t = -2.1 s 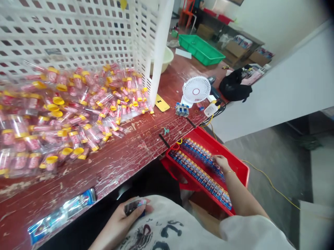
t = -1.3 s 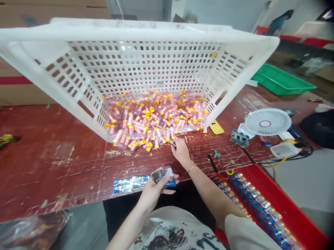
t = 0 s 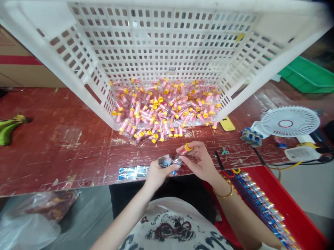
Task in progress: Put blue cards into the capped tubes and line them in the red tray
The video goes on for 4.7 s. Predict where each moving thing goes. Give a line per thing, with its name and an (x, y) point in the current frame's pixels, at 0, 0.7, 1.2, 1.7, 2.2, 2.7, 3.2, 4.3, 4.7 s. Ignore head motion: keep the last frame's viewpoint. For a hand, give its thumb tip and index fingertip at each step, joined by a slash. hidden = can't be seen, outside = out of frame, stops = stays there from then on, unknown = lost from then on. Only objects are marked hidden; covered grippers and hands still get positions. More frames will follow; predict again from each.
stack of blue cards: (168, 164) (170, 160) (172, 161) (186, 169) (195, 194) (184, 177) (167, 164) (168, 162) (173, 163)
yellow-capped tube: (184, 150) (179, 164) (186, 165) (202, 165) (295, 237) hidden hidden hidden hidden
yellow-capped tube: hidden hidden hidden hidden hidden hidden (193, 140) (178, 159) (189, 161)
left hand: (180, 166)/(176, 164) (181, 157)/(182, 156) (186, 164)/(185, 162) (195, 167)/(196, 169) (205, 198)/(204, 200) (194, 176)/(191, 175) (177, 161)/(176, 160) (181, 160)/(182, 160) (187, 164)/(187, 166)
right hand: (184, 158)/(190, 148) (181, 166)/(183, 157) (177, 176)/(185, 157) (213, 163)/(212, 163) (303, 219)/(300, 220) (230, 163)/(229, 162) (192, 140)/(194, 137) (181, 164)/(182, 154) (180, 171)/(190, 156)

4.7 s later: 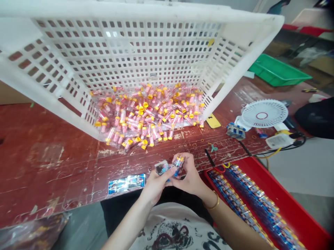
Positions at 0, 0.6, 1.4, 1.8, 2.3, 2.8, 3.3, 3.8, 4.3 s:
stack of blue cards: (162, 169) (167, 167) (191, 178) (175, 174) (157, 170) (160, 168) stops
yellow-capped tube: (177, 165) (182, 163) (287, 225) hidden hidden hidden hidden hidden hidden
yellow-capped tube: hidden hidden hidden hidden (185, 135) (186, 143) (174, 155) (179, 151) (175, 152)
left hand: (176, 168)/(176, 170) (184, 170)/(179, 164) (205, 180)/(197, 175) (184, 172)/(184, 174) (165, 167)/(166, 169) (170, 167)/(168, 167) (173, 166)/(170, 164) (170, 165)/(169, 165) (170, 166)/(169, 167)
right hand: (170, 177)/(178, 160) (184, 166)/(188, 157) (297, 210)/(301, 213) (229, 153)/(229, 151) (189, 133)/(188, 134) (186, 145)/(187, 138) (175, 157)/(179, 151) (179, 155)/(183, 149) (176, 156)/(178, 151)

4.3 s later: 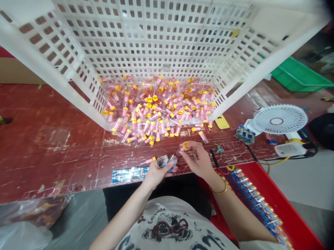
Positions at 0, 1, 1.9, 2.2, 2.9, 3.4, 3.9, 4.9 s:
stack of blue cards: (166, 163) (171, 163) (172, 157) (171, 155) (172, 160) (173, 161) (174, 162) (197, 169)
yellow-capped tube: (183, 149) (182, 153) (180, 168) (180, 163) (185, 160) (186, 162) (188, 162) (280, 214)
left hand: (176, 162)/(174, 163) (180, 159)/(182, 159) (183, 153)/(185, 158) (182, 151)/(186, 158) (187, 162)/(187, 162) (189, 163)/(189, 163) (189, 162)/(190, 162) (208, 169)/(202, 161)
right hand: (184, 153)/(187, 148) (185, 151)/(188, 150) (181, 167)/(181, 160) (171, 179)/(182, 156) (178, 173)/(189, 155) (178, 174)/(190, 157) (180, 175)/(192, 158) (268, 216)/(281, 213)

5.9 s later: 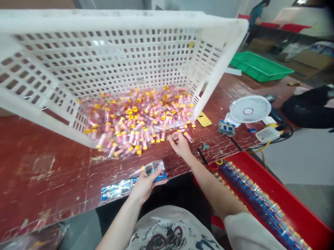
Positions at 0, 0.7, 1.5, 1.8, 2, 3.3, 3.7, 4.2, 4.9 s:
stack of blue cards: (156, 171) (150, 168) (154, 165) (156, 166) (156, 166) (176, 175) (162, 172) (156, 169) (156, 166)
yellow-capped tube: (173, 138) (164, 148) (165, 163) (168, 165) (168, 165) hidden hidden hidden hidden
yellow-capped tube: (188, 137) (188, 137) (188, 137) (188, 137) (188, 137) (188, 137) (187, 135) (169, 149) (166, 166)
left hand: (163, 167)/(164, 166) (163, 168)/(160, 167) (167, 162)/(169, 162) (169, 164)/(171, 164) (169, 165)/(170, 164) (186, 175)/(184, 172) (171, 171)/(171, 172) (170, 170)/(165, 171) (167, 161)/(170, 161)
right hand: (170, 140)/(172, 137) (167, 151)/(173, 145) (160, 178)/(167, 159) (163, 178)/(168, 159) (164, 178)/(169, 160) (264, 190)/(269, 185) (184, 135)/(185, 132) (169, 154)/(172, 148) (163, 183)/(164, 160)

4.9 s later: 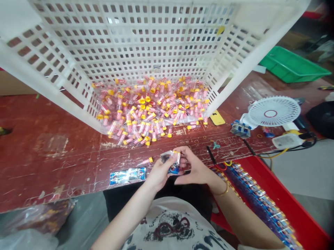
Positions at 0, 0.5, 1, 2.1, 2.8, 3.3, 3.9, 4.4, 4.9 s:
stack of blue cards: (166, 159) (173, 160) (183, 164) (187, 171) (172, 166) (168, 163) (169, 158) (174, 161) (175, 161)
yellow-capped tube: (176, 160) (186, 161) (199, 163) hidden hidden hidden hidden hidden hidden
yellow-capped tube: (192, 127) (192, 127) (192, 127) (192, 127) (193, 136) (190, 149) (179, 159) (186, 159) (186, 162)
left hand: (179, 155)/(181, 156) (184, 161)/(182, 160) (194, 162)/(193, 160) (198, 173)/(194, 172) (176, 158)/(181, 162) (182, 165)/(178, 165) (183, 155)/(184, 156) (189, 163)/(187, 163) (190, 160)/(189, 162)
right hand: (175, 176)/(177, 154) (178, 175)/(187, 153) (195, 174)/(207, 155) (245, 180)/(247, 175) (194, 136)/(197, 127) (192, 154)/(196, 149) (172, 181)/(181, 153) (180, 173)/(188, 153) (179, 173)/(187, 154)

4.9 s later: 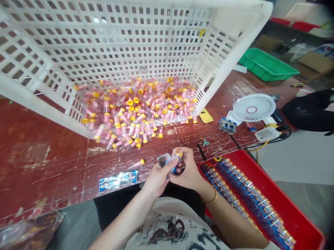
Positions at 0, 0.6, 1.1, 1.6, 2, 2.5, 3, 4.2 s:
stack of blue cards: (164, 161) (173, 161) (187, 167) (192, 173) (172, 169) (153, 166) (153, 163) (157, 164)
yellow-capped tube: (176, 161) (187, 165) (299, 238) (293, 230) hidden hidden hidden hidden
yellow-capped tube: hidden hidden hidden hidden hidden (183, 124) (169, 145) (175, 144)
left hand: (178, 159)/(179, 161) (185, 161)/(184, 161) (199, 169)/(193, 165) (202, 172)/(195, 168) (180, 166)/(177, 165) (163, 163)/(161, 162) (164, 164)/(160, 164) (167, 166)/(161, 168)
right hand: (169, 173)/(177, 154) (181, 174)/(191, 157) (290, 238)/(302, 233) (282, 233)/(297, 222) (209, 156)/(209, 152) (177, 125)/(189, 120) (172, 143)/(170, 137) (177, 148)/(184, 136)

